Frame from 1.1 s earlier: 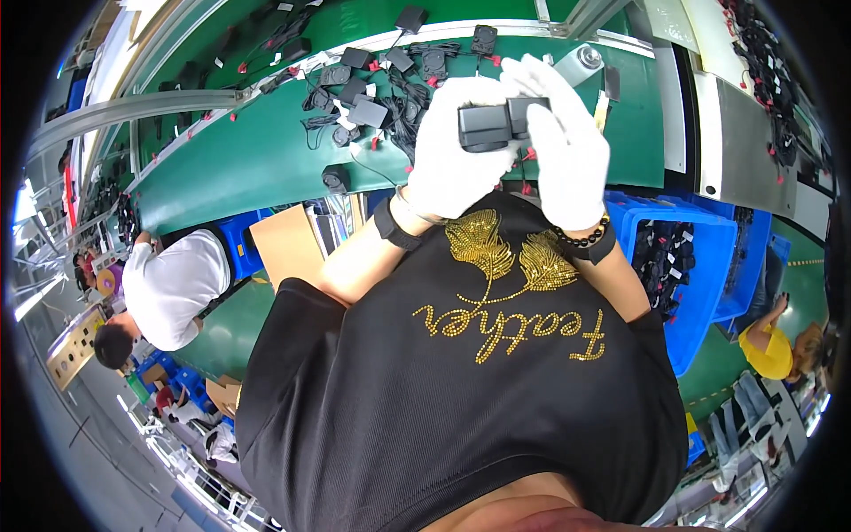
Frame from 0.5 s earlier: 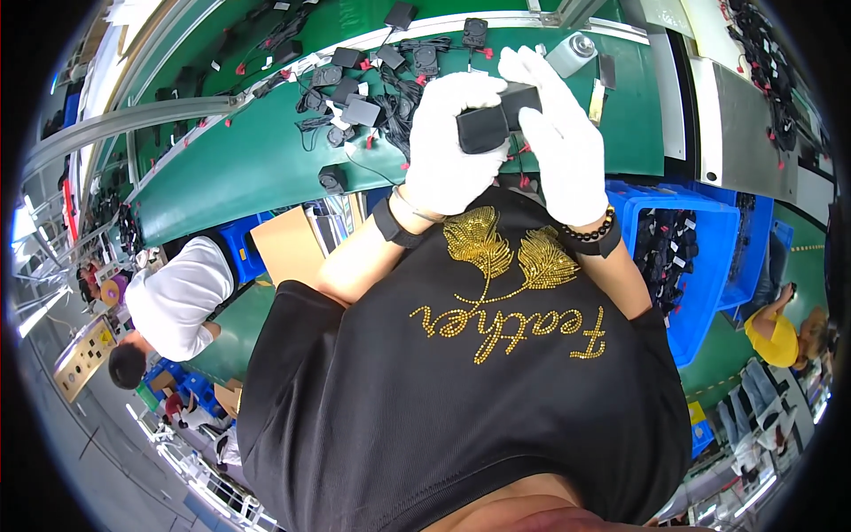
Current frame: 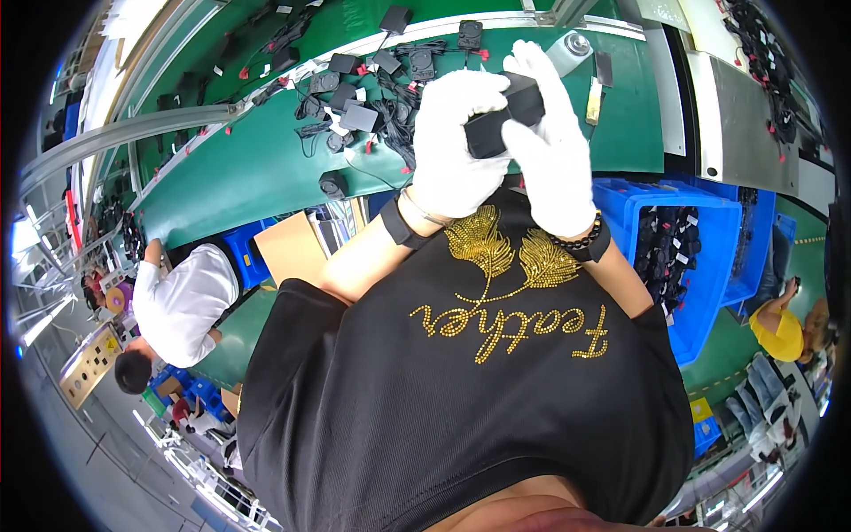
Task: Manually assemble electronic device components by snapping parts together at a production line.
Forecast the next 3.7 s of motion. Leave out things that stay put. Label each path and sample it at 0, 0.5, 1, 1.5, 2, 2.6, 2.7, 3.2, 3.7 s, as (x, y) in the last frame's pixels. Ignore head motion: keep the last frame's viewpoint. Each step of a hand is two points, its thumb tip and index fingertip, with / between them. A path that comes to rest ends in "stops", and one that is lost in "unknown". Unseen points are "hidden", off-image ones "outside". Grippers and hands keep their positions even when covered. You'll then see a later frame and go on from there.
pair of black power adapters with cables: (504, 116) (504, 117) (557, 100) (556, 96) (542, 111) (578, 109) (606, 112) (763, 296) (696, 316)
left hand: (513, 136)/(500, 104) (510, 142)/(499, 104) (530, 151)/(545, 96) (574, 124)/(587, 67) (564, 148)/(571, 112) (552, 52)/(584, 37) (531, 28)/(560, 43) (659, 226)/(657, 225) (675, 249)/(672, 237)
right hand: (506, 125)/(527, 54) (507, 132)/(528, 63) (600, 87)/(554, 56) (559, 100)/(544, 69) (516, 140)/(527, 94) (633, 119)/(578, 79) (668, 119)/(609, 80) (765, 318)/(776, 314) (705, 305)/(700, 331)

